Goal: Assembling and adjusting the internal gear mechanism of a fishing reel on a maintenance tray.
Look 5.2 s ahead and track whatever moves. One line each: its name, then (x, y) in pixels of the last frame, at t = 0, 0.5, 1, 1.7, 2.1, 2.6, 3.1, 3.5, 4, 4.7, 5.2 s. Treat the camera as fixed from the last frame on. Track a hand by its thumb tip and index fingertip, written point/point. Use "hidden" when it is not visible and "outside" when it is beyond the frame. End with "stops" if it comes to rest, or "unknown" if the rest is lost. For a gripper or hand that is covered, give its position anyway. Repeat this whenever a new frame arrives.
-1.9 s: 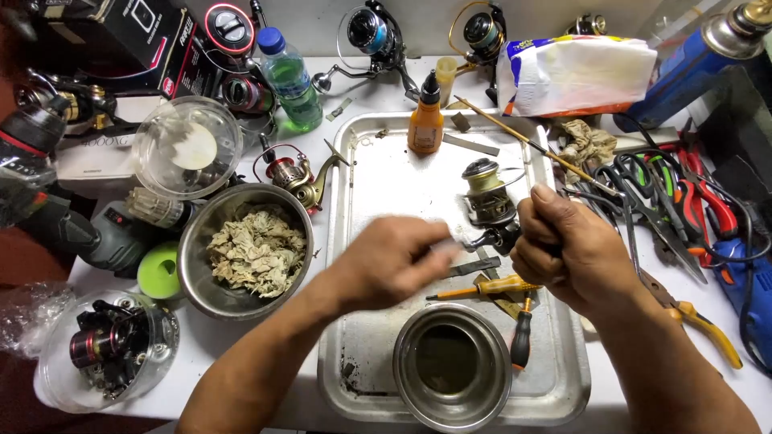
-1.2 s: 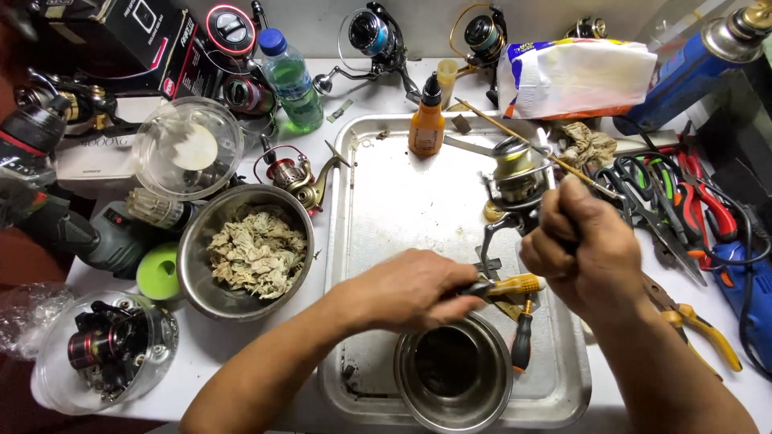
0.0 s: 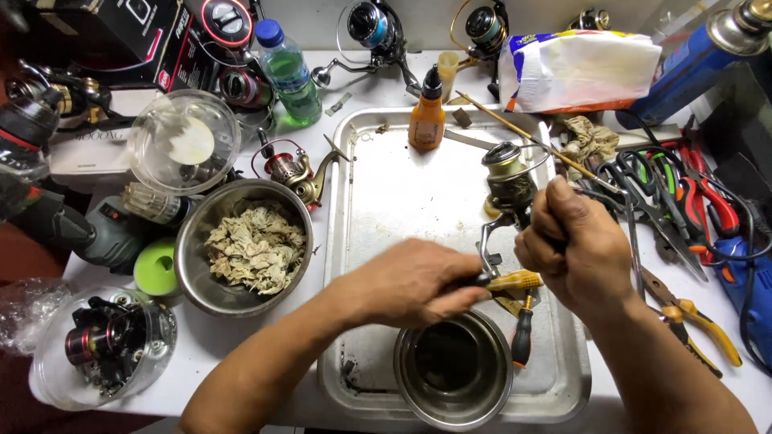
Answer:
black and gold spinning reel: (511, 189) (508, 198) (513, 189) (512, 187) (511, 190) (518, 174) (511, 189) (520, 181) (507, 181) (461, 177) (460, 177)
left hand: (483, 299)/(456, 294) (435, 206)/(415, 218) (466, 295)/(447, 298) (438, 258)/(434, 260) (465, 306)/(439, 304) (452, 272)/(430, 275) (437, 203)/(416, 217) (448, 245)/(438, 253) (471, 266)/(474, 247) (470, 229)/(453, 202) (457, 214)/(463, 196)
right hand: (560, 182)/(559, 234) (564, 180)/(561, 240) (576, 174)/(565, 231) (580, 173)/(576, 231) (579, 182)/(577, 227) (572, 177)/(562, 237) (573, 179)/(569, 239) (590, 180)/(582, 242) (581, 204)/(580, 256) (533, 180)/(507, 193) (536, 190)/(502, 200)

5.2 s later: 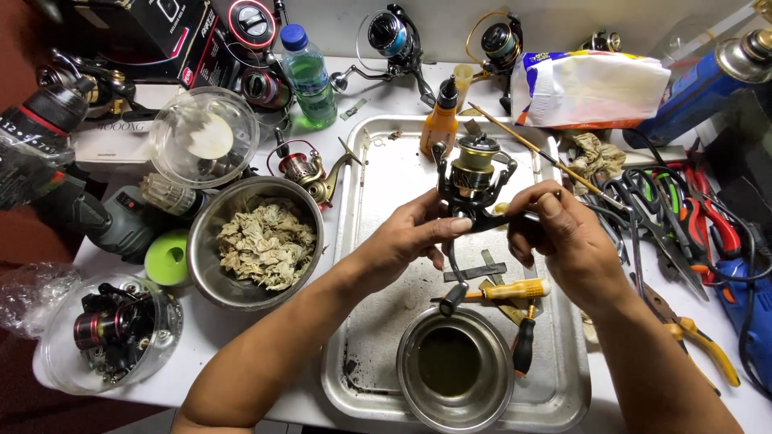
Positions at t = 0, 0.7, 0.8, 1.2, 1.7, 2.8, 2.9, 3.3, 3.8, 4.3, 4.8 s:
black and gold spinning reel: (473, 183) (454, 167) (448, 162) (429, 201) (426, 193) (517, 147) (548, 151) (539, 143) (443, 143) (323, 134) (310, 138)
gold and red reel body: (314, 180) (314, 180) (314, 180) (314, 180) (314, 180) (326, 184) (327, 187) (322, 181) (296, 141) (195, 187) (193, 197)
silver and copper-red spool: (296, 165) (296, 165) (296, 165) (296, 165) hidden hidden hidden hidden (301, 118) hidden hidden
left hand: (470, 218)/(475, 202) (404, 206)/(382, 178) (408, 241)/(395, 219) (397, 234)/(401, 283) (345, 210)/(330, 200) (355, 179)/(345, 139) (363, 173)/(347, 139) (322, 167)/(338, 130) (292, 138)/(304, 84) (105, 169)/(105, 113) (93, 168)/(92, 110)
right hand: (547, 199)/(513, 208) (471, 243)/(462, 236) (464, 239)/(456, 231) (455, 259)/(446, 253) (447, 254)/(439, 248) (513, 226)/(508, 212) (534, 228)/(526, 217) (529, 223)/(521, 212) (445, 211)/(444, 206) (326, 187)/(329, 185) (341, 184)/(330, 200)

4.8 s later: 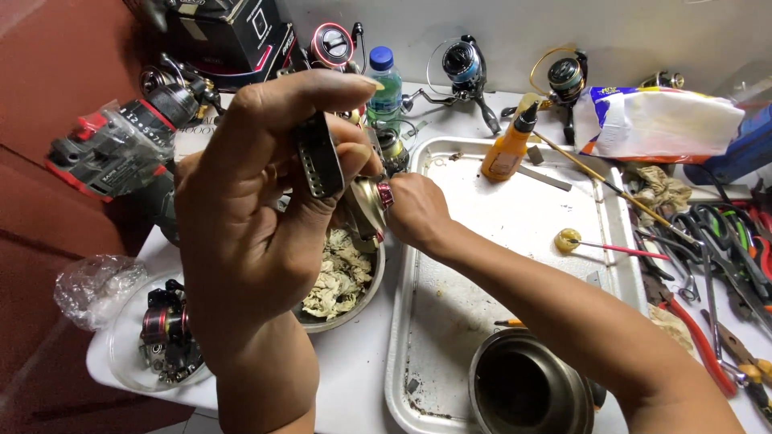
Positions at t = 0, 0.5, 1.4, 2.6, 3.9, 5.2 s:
black and gold spinning reel: (391, 151) (392, 158) hidden (368, 157) stops
gold and red reel body: (356, 187) (369, 187) (388, 197) (568, 252) (493, 269) (462, 269)
silver and copper-red spool: hidden hidden hidden (587, 218) (629, 230) (492, 211)
left hand: (348, 142)/(356, 88) (361, 142)/(365, 90) (378, 155)/(398, 98) (596, 278)/(598, 262) (489, 254)/(494, 246) (441, 241)/(477, 243)
right hand: (410, 198)/(398, 213) (397, 199)/(399, 222) (371, 186)/(388, 203) (581, 275)/(525, 208) (654, 222)/(649, 201) (484, 233)/(481, 196)

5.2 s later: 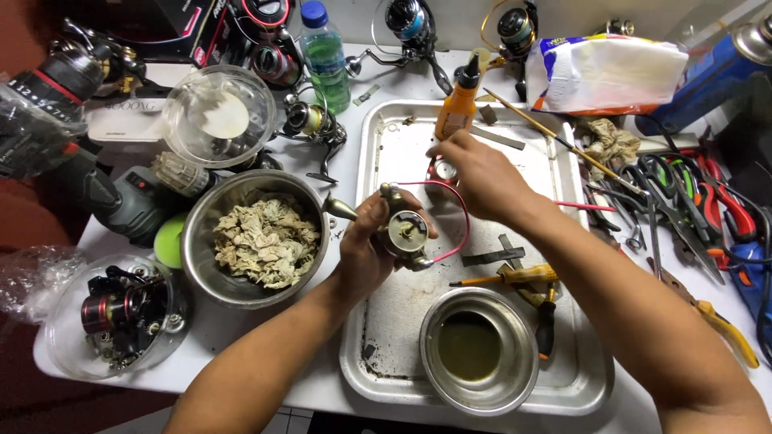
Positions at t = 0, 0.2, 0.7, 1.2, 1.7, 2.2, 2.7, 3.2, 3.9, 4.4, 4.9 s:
gold and red reel body: (404, 231) (407, 238) (430, 234) (437, 234) (462, 253) (470, 266) (443, 235) (423, 235) (414, 231) (412, 238) (412, 238)
left hand: (380, 204)/(420, 204) (394, 216)/(425, 210) (435, 218)/(442, 214) (444, 217)/(440, 212) (474, 265)/(467, 228) (489, 282)/(481, 240) (446, 239)/(436, 213) (428, 224)/(421, 206) (420, 237)/(396, 223) (396, 273)/(366, 213) (382, 207)/(371, 165)
right hand: (436, 196)/(431, 158) (430, 198)/(430, 143) (558, 202)/(555, 205) (515, 226)/(517, 200) (495, 250)/(498, 237) (497, 256)/(506, 250) (573, 196)/(550, 209) (546, 200)/(542, 197) (571, 202)/(573, 198) (548, 241)/(541, 240) (540, 244)/(532, 228)

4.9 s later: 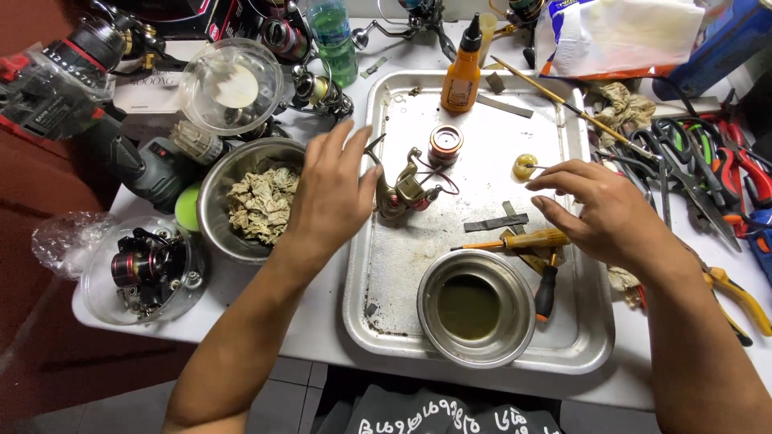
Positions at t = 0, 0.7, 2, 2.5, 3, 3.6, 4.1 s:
small steel bowl of dark liquid: (475, 309) (475, 309) (441, 274) (262, 178) (273, 179) stops
clear plastic tub of reel parts: (145, 271) (145, 271) (136, 301) (206, 338) (390, 323) (460, 288) (459, 277)
yellow-handled screwdriver: (516, 242) (516, 242) (516, 242) (516, 242) (516, 242) (518, 238) (533, 212)
red and black spool: (133, 268) hidden (124, 296) (205, 321) (389, 304) (454, 274) (455, 263)
left hand: (379, 168)/(369, 127) (190, 223)/(187, 239) (71, 345)/(85, 319) (128, 342)/(142, 305) (330, 291)/(350, 266) (408, 264)/(420, 240) (411, 253)/(422, 231)
right hand: (537, 204)/(530, 189) (542, 197)/(536, 185) (461, 230)/(470, 236) (293, 142)/(302, 156) (342, 148)/(349, 118) (527, 257)/(520, 234) (538, 229)/(539, 203)

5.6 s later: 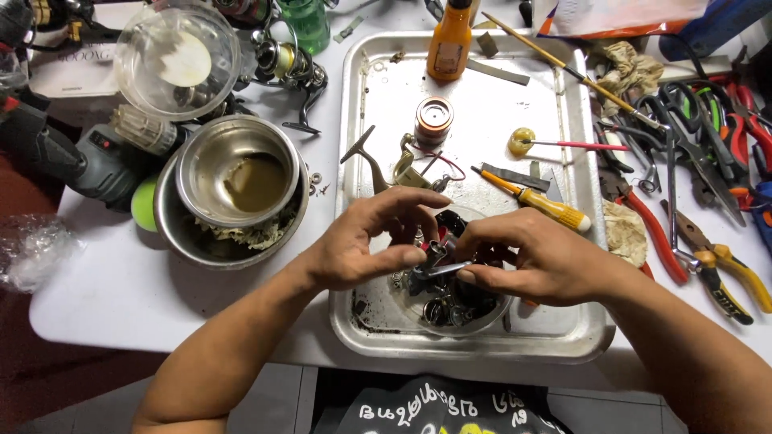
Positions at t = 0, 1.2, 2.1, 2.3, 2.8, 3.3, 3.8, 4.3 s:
metal reel crank handle with black knob: (439, 265) (436, 221) (396, 193) (381, 191) (381, 202) (386, 201) (386, 200) (407, 231)
red and black spool: (437, 245) (437, 245) (437, 245) (446, 256) (460, 249) (490, 210) (462, 232) (437, 246)
left hand: (421, 256)/(448, 198) (418, 223)/(433, 194) (380, 179)/(386, 165) (375, 176)/(374, 163) (387, 191)/(388, 173) (392, 191)/(392, 173) (392, 197)/(389, 175) (415, 240)/(429, 218)
right hand: (459, 269)/(468, 268) (471, 242)/(463, 235) (457, 245)/(451, 217) (448, 282)/(428, 243) (451, 282)/(437, 229) (491, 239)/(470, 182) (466, 261)/(445, 208) (436, 266)/(431, 227)

